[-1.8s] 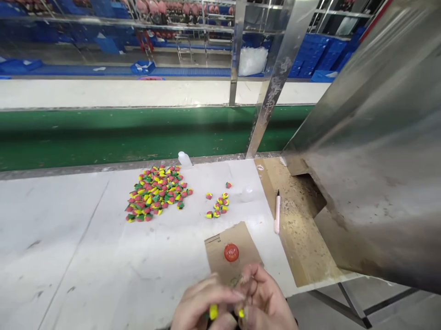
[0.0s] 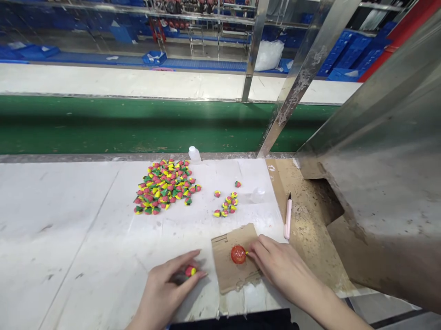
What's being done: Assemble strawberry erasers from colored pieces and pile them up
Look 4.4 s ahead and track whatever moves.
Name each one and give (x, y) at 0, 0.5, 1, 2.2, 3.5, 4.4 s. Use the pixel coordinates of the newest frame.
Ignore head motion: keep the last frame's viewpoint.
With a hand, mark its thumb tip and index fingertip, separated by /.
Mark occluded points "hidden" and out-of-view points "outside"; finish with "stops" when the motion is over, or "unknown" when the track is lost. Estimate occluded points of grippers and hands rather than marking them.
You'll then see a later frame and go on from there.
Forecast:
red, yellow and green strawberry eraser: (191, 271) (189, 266) (191, 262) (244, 301) (247, 304) (249, 313)
small yellow eraser piece: (247, 253) (247, 253) (246, 254) (249, 301) (251, 299) (254, 316)
left hand: (202, 268)/(201, 257) (198, 265)/(200, 254) (197, 262)/(193, 254) (257, 317)/(251, 298) (260, 322)/(253, 290) outside/(259, 298)
right hand: (251, 250)/(255, 258) (255, 251)/(254, 257) (257, 254)/(252, 258) (266, 293)/(259, 303) (265, 295)/(255, 302) (270, 312)/(259, 318)

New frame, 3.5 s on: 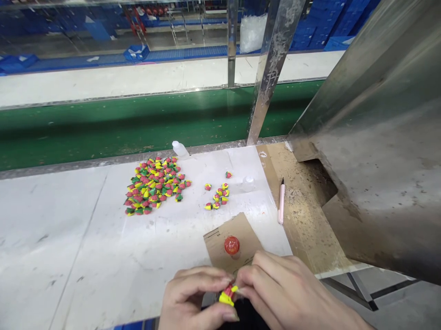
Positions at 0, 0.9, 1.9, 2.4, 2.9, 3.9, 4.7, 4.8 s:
red, yellow and green strawberry eraser: (227, 295) (230, 303) (237, 324) outside outside outside outside outside
small yellow eraser piece: (234, 289) (236, 306) (243, 329) outside outside hidden hidden hidden
left hand: (240, 311)/(232, 281) (244, 327)/(239, 288) outside/(220, 292) outside/(220, 298) unknown
right hand: (245, 285)/(241, 290) (248, 302)/(245, 305) outside/(236, 322) outside/(238, 329) outside outside outside (269, 325)/outside

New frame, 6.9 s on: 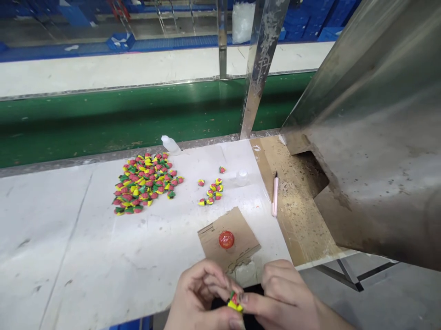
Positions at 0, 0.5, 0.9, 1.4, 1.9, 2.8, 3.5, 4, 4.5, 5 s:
red, yellow and green strawberry eraser: (235, 303) (205, 287) (206, 297) (204, 288) (196, 283) (183, 275) (210, 283) (217, 281) (220, 282) (220, 284)
small yellow eraser piece: (239, 307) (251, 286) (237, 296) (231, 281) (236, 241) hidden (223, 287) (223, 283) stops
left hand: (244, 326)/(223, 289) (211, 268)/(221, 272) (233, 298)/(235, 293) (226, 279)/(229, 285) (182, 251)/(194, 248) (185, 281)/(182, 266) (211, 301)/(208, 266) (222, 297)/(210, 258) (222, 294)/(213, 256) (219, 292)/(217, 258)
right hand: (254, 296)/(242, 300) (253, 280)/(246, 281) (248, 285)/(236, 297) (244, 279)/(233, 282) (243, 241)/(240, 241) (242, 243)/(235, 245) (235, 284)/(228, 290) (237, 276)/(229, 282) (241, 276)/(232, 282) (240, 275)/(234, 288)

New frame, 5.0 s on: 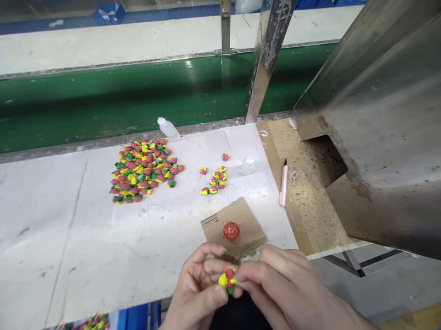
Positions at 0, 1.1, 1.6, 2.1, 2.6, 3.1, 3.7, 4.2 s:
red, yellow and green strawberry eraser: (227, 280) (233, 290) (238, 312) (245, 317) (239, 307) (224, 298) (234, 299) (234, 289)
small yellow eraser piece: (234, 280) (237, 296) (246, 316) (253, 320) (244, 309) (229, 302) (240, 299) (238, 287)
left hand: (226, 291)/(222, 251) (241, 309)/(226, 266) outside/(231, 288) outside/(250, 305) (242, 320)/(255, 305) (225, 320)/(220, 263) (245, 328)/(242, 289) (224, 283)/(230, 280)
right hand: (250, 273)/(243, 285) (246, 287)/(246, 297) (251, 329)/(255, 282) (255, 311)/(258, 329) (245, 313)/(254, 321) (238, 276)/outside (241, 289)/(254, 326) (247, 269)/outside

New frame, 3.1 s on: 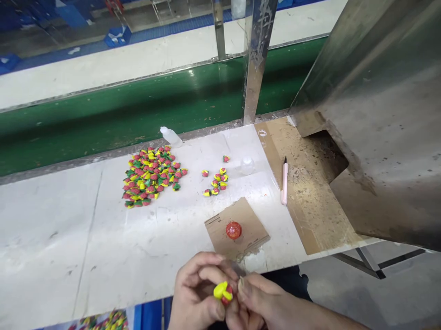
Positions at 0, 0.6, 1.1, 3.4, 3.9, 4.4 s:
red, yellow and green strawberry eraser: (223, 292) (231, 293) (232, 283) (220, 192) stops
small yellow eraser piece: (227, 295) (236, 291) (235, 281) hidden hidden hidden
red, yellow and green strawberry eraser: hidden hidden hidden (169, 188) (173, 199) (177, 210)
left hand: (221, 309)/(220, 259) (239, 317)/(236, 281) (221, 277)/(229, 275) (177, 187)/(177, 183) (175, 209)/(183, 208) (178, 211)/(183, 206)
right hand: (235, 271)/outside (236, 282)/(254, 320) (245, 264)/outside unknown

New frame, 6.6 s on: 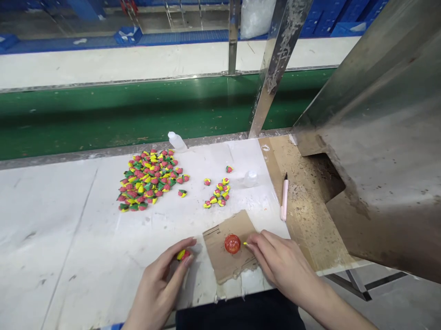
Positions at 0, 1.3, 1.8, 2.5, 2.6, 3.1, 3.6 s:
red, yellow and green strawberry eraser: (183, 255) (182, 272) (193, 272) (224, 309) stops
small yellow eraser piece: (245, 244) hidden hidden hidden (230, 306) (232, 305) (236, 301)
left hand: (189, 256)/(192, 245) (184, 271)/(183, 258) (198, 276)/(195, 262) (237, 328)/(222, 297) (240, 323)/(224, 295) (242, 329)/(231, 297) outside/(227, 298)

